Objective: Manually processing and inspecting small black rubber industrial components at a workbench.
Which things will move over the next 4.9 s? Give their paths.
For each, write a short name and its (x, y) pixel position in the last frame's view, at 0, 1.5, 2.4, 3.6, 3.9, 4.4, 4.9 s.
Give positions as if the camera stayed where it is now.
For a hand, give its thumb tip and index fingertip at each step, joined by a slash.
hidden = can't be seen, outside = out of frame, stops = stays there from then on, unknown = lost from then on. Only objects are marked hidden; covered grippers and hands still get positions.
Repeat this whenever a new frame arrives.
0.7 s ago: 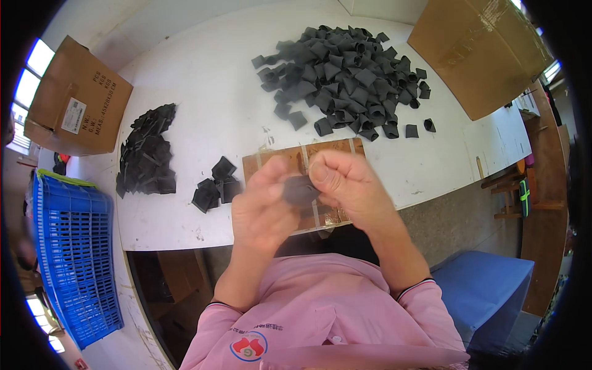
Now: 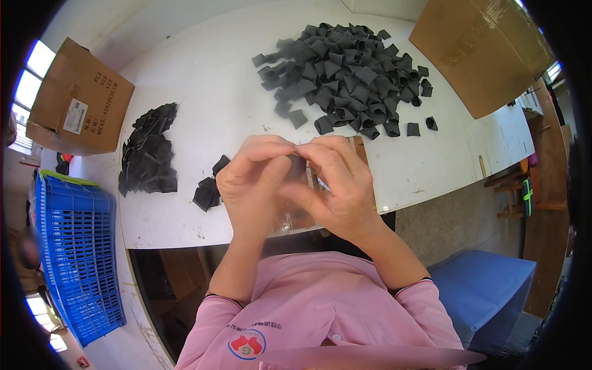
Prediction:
small black rubber sleeve: (295, 167) (277, 159) (350, 98) hidden hidden hidden hidden
small black rubber sleeve: hidden hidden hidden (307, 207) (300, 205) (299, 197) (300, 188)
left hand: (287, 163)/(288, 149) (245, 161)/(253, 150) (238, 188)/(236, 183) (295, 211)/(295, 206) (291, 207)/(291, 207) (289, 194)/(284, 182) (281, 186)/(277, 170)
right hand: (285, 186)/(304, 152) (301, 162)/(305, 157) (352, 106)/(337, 116) (309, 193)/(305, 201) (307, 201)/(316, 189) (309, 198)/(311, 195) (308, 180)/(309, 194)

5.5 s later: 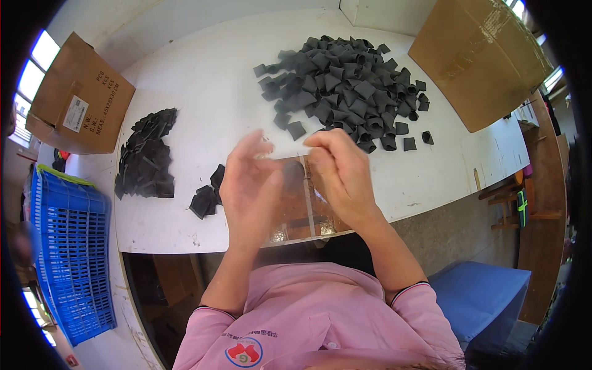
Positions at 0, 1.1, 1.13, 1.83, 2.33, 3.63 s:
small black rubber sleeve: (293, 173) (281, 175) (278, 175) hidden hidden hidden
small black rubber sleeve: (218, 175) hidden hidden (227, 175) (247, 172) (293, 172)
left hand: (279, 170)/(261, 137) (255, 168)/(260, 171) (254, 168)/(258, 170) (231, 180)/(223, 172) (237, 179)/(238, 181) (267, 174)/(280, 144)
right hand: (308, 159)/(309, 157) (296, 186)/(299, 171) (294, 185)/(298, 171) (361, 132)/(342, 136) (292, 208)/(296, 206) (301, 150)/(302, 171)

